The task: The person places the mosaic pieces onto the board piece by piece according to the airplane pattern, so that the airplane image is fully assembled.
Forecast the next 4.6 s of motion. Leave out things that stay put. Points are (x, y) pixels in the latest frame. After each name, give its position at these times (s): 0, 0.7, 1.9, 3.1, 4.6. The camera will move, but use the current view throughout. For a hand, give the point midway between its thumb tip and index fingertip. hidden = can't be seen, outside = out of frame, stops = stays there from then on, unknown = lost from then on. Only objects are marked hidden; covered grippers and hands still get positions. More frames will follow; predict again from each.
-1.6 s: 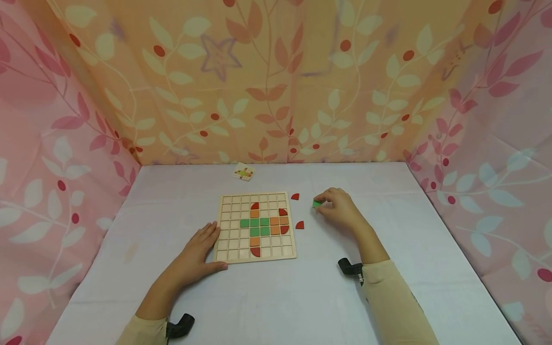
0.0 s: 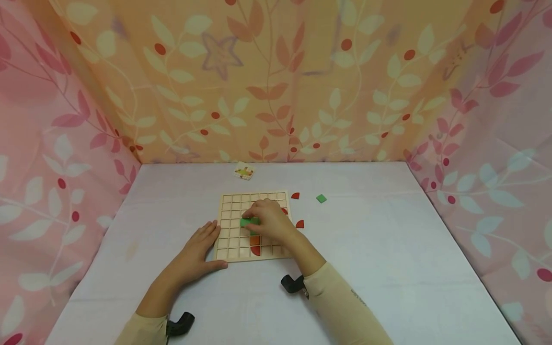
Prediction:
right hand: (242, 223) (240, 231) (239, 233) (284, 193) (320, 199)

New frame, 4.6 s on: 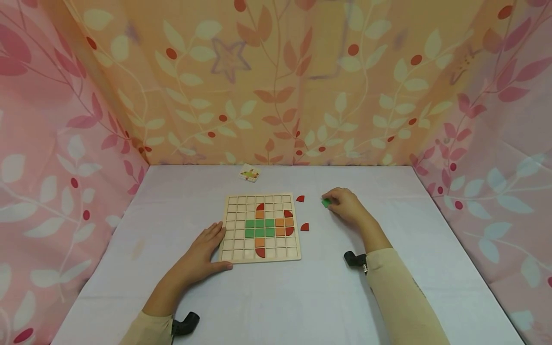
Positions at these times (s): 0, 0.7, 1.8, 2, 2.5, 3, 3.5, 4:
green square tile: (326, 203) (327, 203) (308, 200) (304, 200) (289, 203) (267, 210) (250, 219) (240, 228)
right hand: (325, 202) (325, 203) (305, 200) (301, 200) (286, 203) (263, 211) (246, 219) (235, 229)

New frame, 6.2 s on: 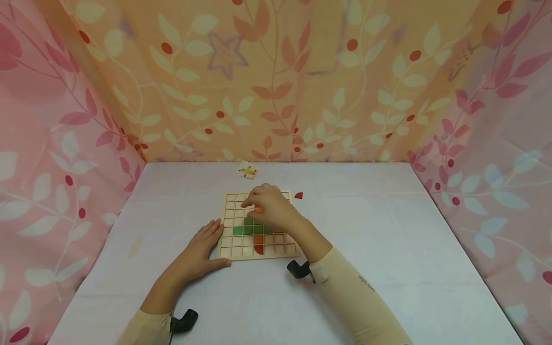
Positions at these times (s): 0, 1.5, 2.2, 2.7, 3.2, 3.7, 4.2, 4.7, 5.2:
red quarter-circle tile: (299, 196) (299, 195) (299, 195) (300, 195) (291, 193) (272, 198) (251, 205) (239, 214) (238, 220)
right hand: (242, 212) (300, 195) (296, 196) (297, 197) (289, 195) (270, 199) (247, 207) (235, 216) (233, 222)

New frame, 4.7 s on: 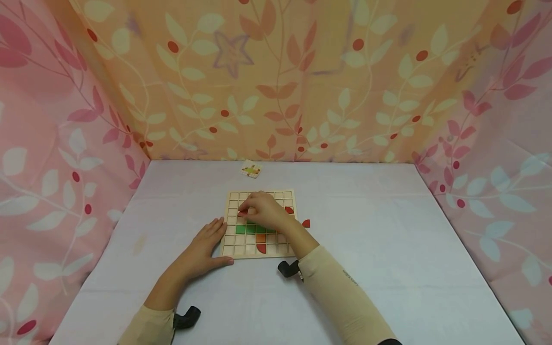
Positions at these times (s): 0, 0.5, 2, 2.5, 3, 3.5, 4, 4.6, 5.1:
right hand: (238, 215) (236, 221) (237, 220) (267, 213) (300, 217) (305, 221) (308, 225) stops

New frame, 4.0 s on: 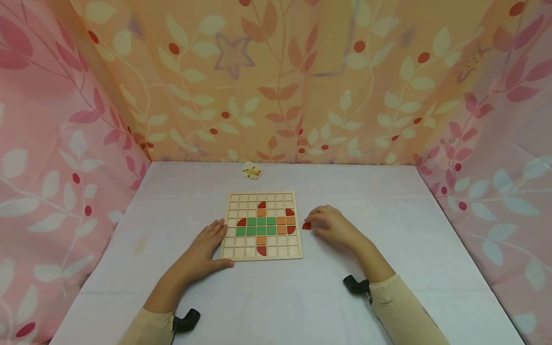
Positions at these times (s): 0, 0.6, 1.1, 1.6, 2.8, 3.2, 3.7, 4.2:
red quarter-circle tile: (306, 226) (306, 227) (306, 227) (306, 228) (298, 220) (283, 217) (262, 213) (242, 226)
right hand: (309, 227) (308, 228) (307, 229) (305, 230) (299, 222) (283, 219) (259, 221) (238, 227)

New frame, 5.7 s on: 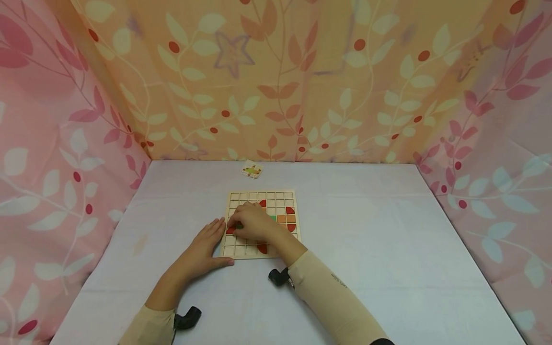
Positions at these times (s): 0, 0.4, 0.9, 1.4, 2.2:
right hand: (229, 231) (228, 232) (233, 228) (253, 220) (302, 218)

